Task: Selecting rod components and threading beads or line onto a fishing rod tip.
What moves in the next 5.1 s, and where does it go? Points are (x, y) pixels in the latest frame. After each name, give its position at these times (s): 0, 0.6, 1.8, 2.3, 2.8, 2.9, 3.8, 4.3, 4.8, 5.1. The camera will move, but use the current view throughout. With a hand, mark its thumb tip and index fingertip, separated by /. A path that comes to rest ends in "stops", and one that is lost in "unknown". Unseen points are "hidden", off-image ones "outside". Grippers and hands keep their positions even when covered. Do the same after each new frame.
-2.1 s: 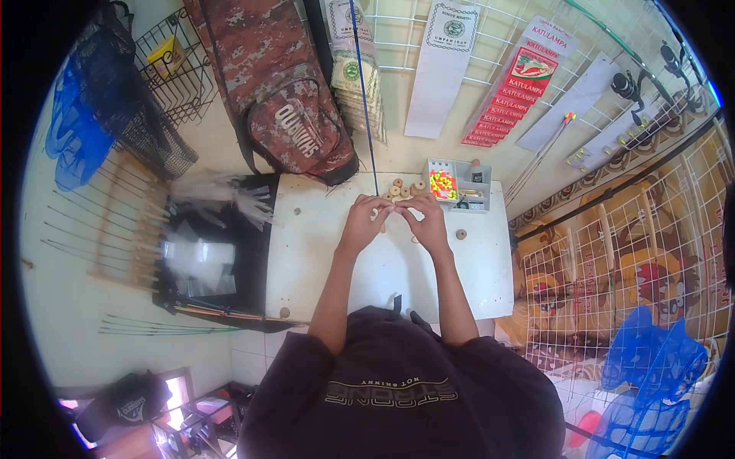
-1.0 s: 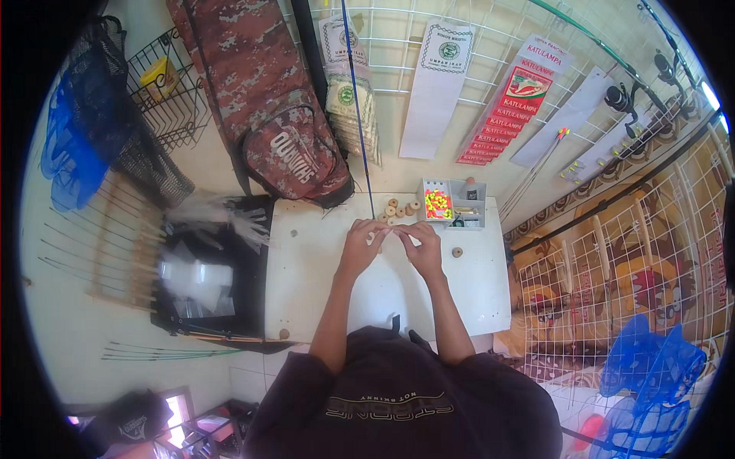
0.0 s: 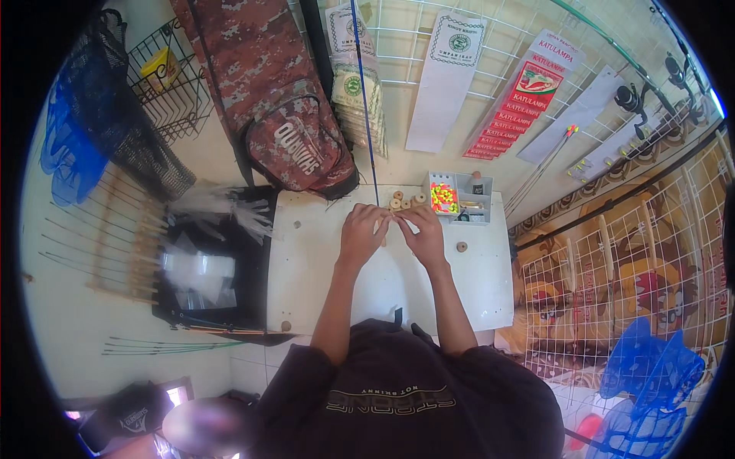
thin blue fishing rod with wooden handle: (366, 109) (366, 109) (404, 112) (412, 122) (399, 121) (393, 121) (398, 130) (401, 132) (419, 127) (422, 126)
left hand: (388, 220)/(386, 216) (373, 185)/(369, 173) (402, 233)/(400, 224) (397, 249)/(396, 240) (390, 246)/(390, 236) (388, 246)/(389, 238) (387, 249)/(389, 243) (389, 248)/(392, 241) (396, 244)/(393, 233) (395, 244)/(393, 239)
right hand: (398, 220)/(399, 213) (401, 203)/(401, 197) (418, 241)/(417, 236) (435, 259)/(435, 253) (409, 254)/(409, 249) (405, 254)/(405, 248) (397, 256)/(396, 249) (397, 254)/(397, 247) (401, 251)/(404, 238) (403, 250)/(406, 239)

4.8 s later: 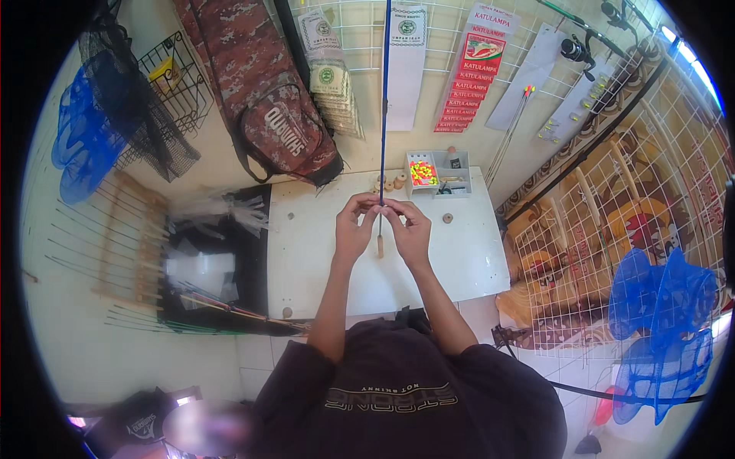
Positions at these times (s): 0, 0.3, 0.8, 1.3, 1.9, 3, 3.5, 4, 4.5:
thin blue fishing rod with wooden handle: (385, 101) (387, 99) (374, 100) (381, 97) (380, 96) (361, 99) (356, 106) (347, 106) (349, 106)
right hand: (383, 211)/(385, 200) (385, 209)/(387, 199) (383, 208)/(384, 202) (385, 204)/(386, 199) (383, 201)/(385, 198) (399, 194)/(399, 191) (398, 211)/(398, 210) (394, 214)/(394, 212) (394, 217)/(392, 214)

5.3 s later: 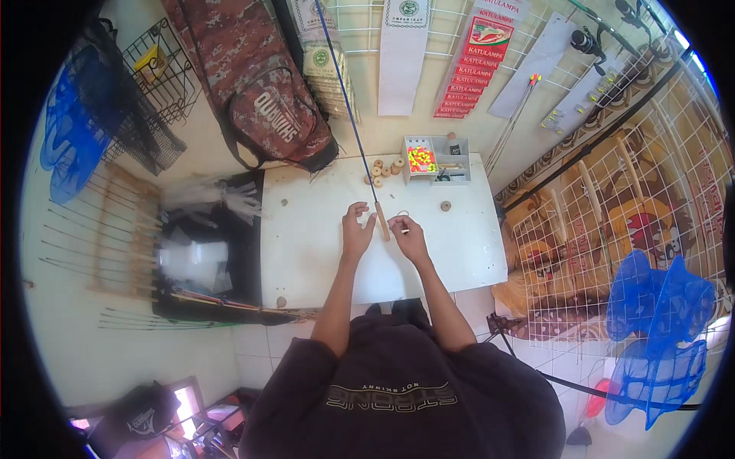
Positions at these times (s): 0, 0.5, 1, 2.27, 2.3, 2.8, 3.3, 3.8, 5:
left hand: (375, 216)/(365, 203) (380, 266)/(374, 257) (376, 272)/(371, 264) (380, 224)/(380, 223) (379, 222)/(379, 222) (383, 219)/(383, 218) (376, 208)/(377, 208) (382, 208)/(369, 196) (370, 205)/(361, 191)
right hand: (393, 225)/(390, 222) (388, 264)/(385, 257) (390, 275)/(387, 259) (410, 236)/(407, 233) (412, 235)/(408, 232) (391, 227)/(389, 215) (407, 219)/(401, 214) (398, 220)/(394, 210) (380, 214)/(386, 188)

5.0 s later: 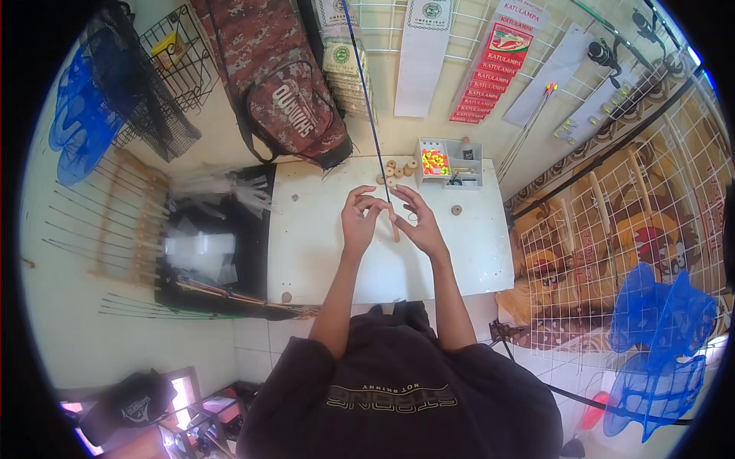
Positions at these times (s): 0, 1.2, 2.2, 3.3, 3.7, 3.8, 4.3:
left hand: (382, 204)/(374, 190) (385, 175)/(381, 175) (377, 162)/(376, 155) stops
right hand: (392, 214)/(399, 188) (392, 176)/(392, 169) (389, 170)/(390, 166) (384, 166)/(386, 162) stops

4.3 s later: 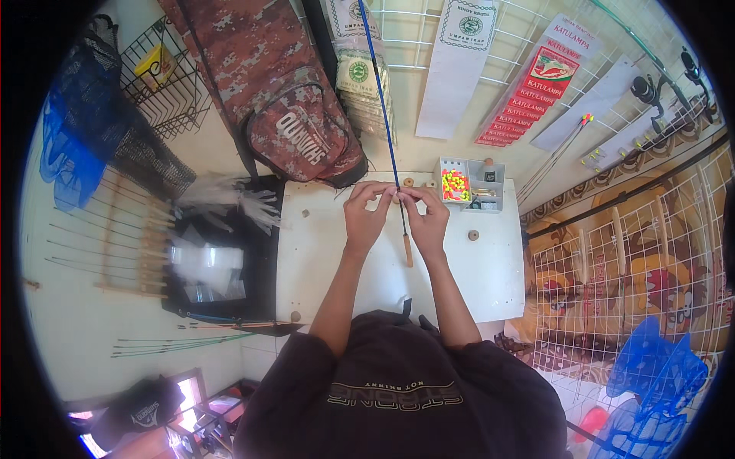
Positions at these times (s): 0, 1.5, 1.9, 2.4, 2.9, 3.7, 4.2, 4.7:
left hand: (392, 193)/(392, 185) (393, 191)/(392, 187) (394, 183)/(392, 178) (392, 173)/(391, 169) (388, 157)/(386, 152) (386, 109)/(383, 104) (381, 98)/(372, 86) (377, 89)/(366, 67)
right hand: (402, 197)/(404, 190) (400, 199)/(406, 190) (398, 192)/(401, 183) (401, 180)/(403, 171) (398, 163)/(402, 156) (396, 115)/(401, 105) (398, 98)/(401, 87) (396, 98)/(400, 84)

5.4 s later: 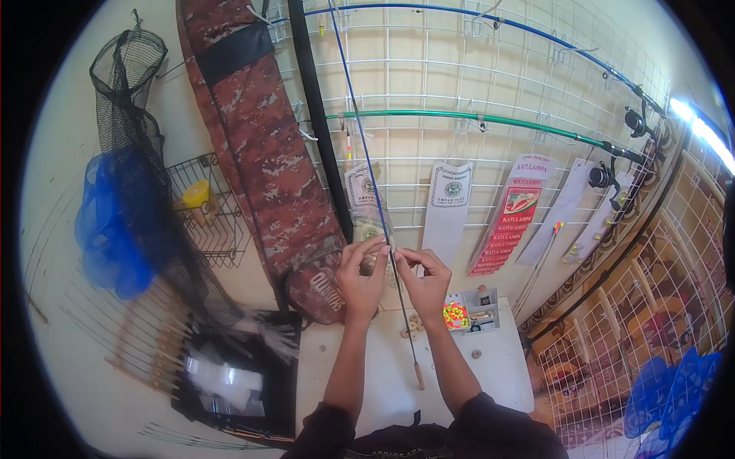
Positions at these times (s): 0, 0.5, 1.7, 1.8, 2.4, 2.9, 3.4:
left hand: (385, 252)/(379, 239) (384, 251)/(378, 240) (384, 247)/(380, 242) (382, 246)/(378, 242) (384, 243)/(380, 238) (382, 243)/(380, 240) (393, 258)/(389, 254)

